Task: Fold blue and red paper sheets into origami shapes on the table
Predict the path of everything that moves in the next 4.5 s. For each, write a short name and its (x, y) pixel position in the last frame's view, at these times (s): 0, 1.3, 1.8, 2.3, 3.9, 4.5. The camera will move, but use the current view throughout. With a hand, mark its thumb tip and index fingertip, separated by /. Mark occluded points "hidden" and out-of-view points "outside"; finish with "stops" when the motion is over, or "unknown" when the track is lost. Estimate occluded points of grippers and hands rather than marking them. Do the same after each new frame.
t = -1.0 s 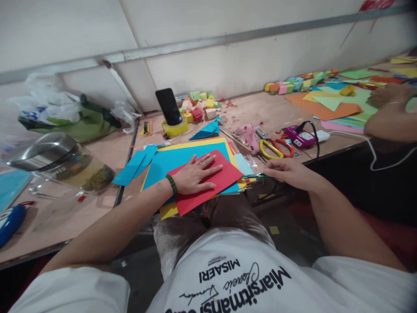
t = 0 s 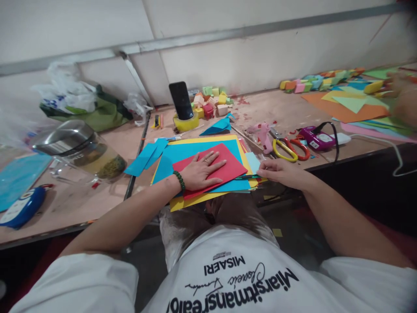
red paper sheet: (210, 170) (211, 170) (210, 174) (211, 170) (215, 151) (213, 164)
green craft knife: (250, 177) (268, 166) (269, 165) (265, 163) hidden (267, 156)
left hand: (222, 180)/(226, 162) (216, 173)/(202, 154) (205, 155)/(199, 155) (216, 163)/(205, 151) (191, 156)/(195, 139) (207, 164)/(215, 157)
right hand: (255, 172)/(265, 177) (278, 163)/(287, 171) (281, 163)/(286, 171) (273, 160)/(282, 169) (247, 156)/(250, 152) (240, 163)/(241, 155)

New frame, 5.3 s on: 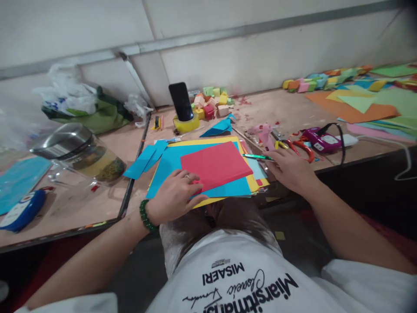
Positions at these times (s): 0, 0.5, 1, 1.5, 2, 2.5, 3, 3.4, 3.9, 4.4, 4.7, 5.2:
green craft knife: (258, 157) (272, 156) (271, 164) (274, 164) (272, 175) (263, 184) (263, 183) (274, 181) (274, 183) (268, 184) (270, 181) (261, 184)
left hand: (207, 194)/(202, 189) (231, 161)/(219, 140) (222, 158)/(214, 146) (217, 144)/(215, 144) (219, 148)/(219, 132) (232, 176)/(240, 166) (232, 176)/(242, 167) (244, 174)/(250, 163) unknown
right hand: (266, 163)/(260, 159) (281, 163)/(278, 162) (282, 170)/(279, 169) (286, 168)/(281, 172) (280, 170)/(279, 178) (275, 181)/(275, 188) (273, 180)/(276, 187) (283, 178)/(285, 185) (283, 180)/(286, 185) (280, 181)/(283, 186) (282, 179)/(285, 185) (272, 181)/(276, 187)

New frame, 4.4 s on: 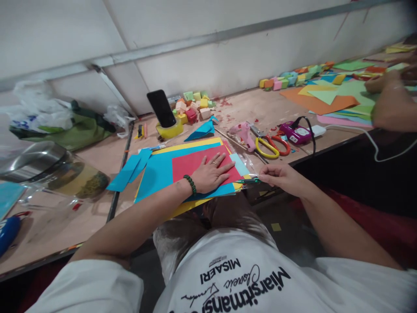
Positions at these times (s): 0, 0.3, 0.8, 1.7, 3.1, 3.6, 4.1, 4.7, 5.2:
green craft knife: (249, 181) (251, 178) (243, 181) (234, 184) (226, 188) (223, 191) (219, 197) (207, 203) (202, 206)
left hand: (229, 174)/(234, 163) (226, 168)/(231, 157) (209, 175)/(216, 163) (209, 175)/(216, 163) unknown
right hand: (258, 176)/(264, 181) (260, 175)/(265, 180) (251, 178)/(257, 182) (240, 181)/(248, 185) (235, 185)/(245, 188) (231, 188)/(241, 192) (228, 194)/(236, 199) (216, 200)/(223, 206) (209, 203)/(217, 209)

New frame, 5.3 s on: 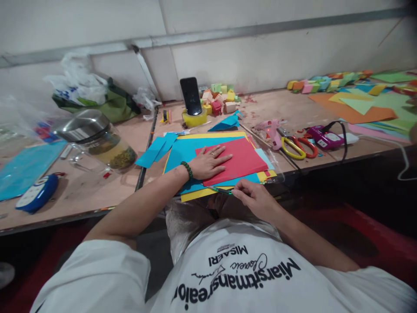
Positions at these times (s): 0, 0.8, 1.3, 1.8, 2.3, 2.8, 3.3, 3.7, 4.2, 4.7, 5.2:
red paper sheet: (230, 161) (228, 158) (219, 154) (197, 137) (168, 114) (122, 72) (132, 82) (170, 93) (192, 123) (206, 133) (196, 118)
red paper sheet: hidden (250, 166) (250, 166) (250, 166) (224, 173) (208, 115) (160, 147) (152, 145) stops
green craft knife: (224, 191) (263, 143) (265, 154) stops
right hand: (233, 190)/(239, 196) (275, 154)/(271, 151) (271, 158)/(266, 155) (271, 155)/(268, 153) (245, 181)/(237, 180) (216, 109)/(218, 114) (151, 53)/(147, 79) (179, 66)/(185, 54) (208, 123)/(199, 111) (233, 111)/(232, 113) (218, 146)/(216, 129)

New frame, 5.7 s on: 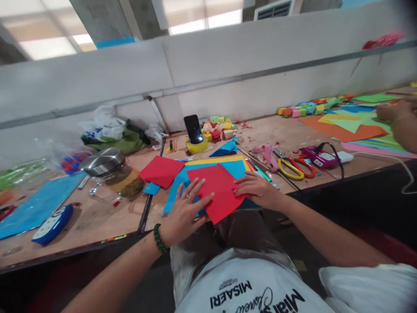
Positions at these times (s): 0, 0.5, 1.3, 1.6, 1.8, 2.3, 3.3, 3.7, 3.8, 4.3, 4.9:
red paper sheet: (217, 191) (229, 188) (212, 177) (214, 186) (213, 188) (212, 185) (214, 187) (209, 190) (208, 181) (218, 175) (217, 171)
left hand: (205, 211)/(211, 197) (235, 214)/(231, 201) (218, 213)/(221, 186) (219, 201)/(222, 191) (217, 199)/(217, 201) (209, 195)/(204, 204) (207, 189)/(201, 184) (211, 176)/(202, 181) (209, 167)/(203, 174) (212, 166)/(210, 172) (209, 162)/(210, 170)
right hand: (244, 190)/(236, 197) (260, 193)/(247, 195) (239, 176)/(238, 159) (239, 180)/(235, 167) (254, 187)/(237, 172) (223, 175)/(234, 178) (220, 180)/(220, 176) (218, 159)/(217, 162) (227, 136)/(220, 146) (213, 164)/(216, 156) (212, 162)/(217, 153)

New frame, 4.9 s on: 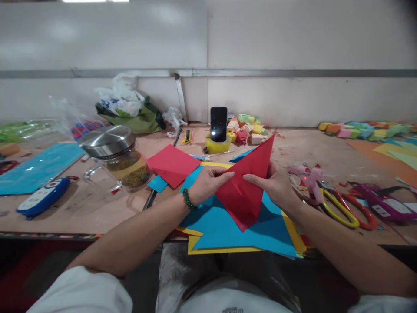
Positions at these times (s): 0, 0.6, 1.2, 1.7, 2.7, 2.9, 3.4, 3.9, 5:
red paper sheet: (246, 187) (248, 193) (242, 190) (241, 189) (237, 187) stops
left hand: (240, 174)/(235, 181) (243, 178)/(238, 186) (238, 176)/(233, 182) (238, 172)/(230, 176) (235, 171)/(227, 172) stops
right hand: (243, 174)/(249, 162) (264, 157)/(265, 158) (276, 151)/(277, 159) (276, 151)/(280, 154) (281, 151)/(282, 154) (282, 149)/(280, 153) (278, 151)/(281, 153) (287, 147)/(280, 155) (284, 149)/(281, 152)

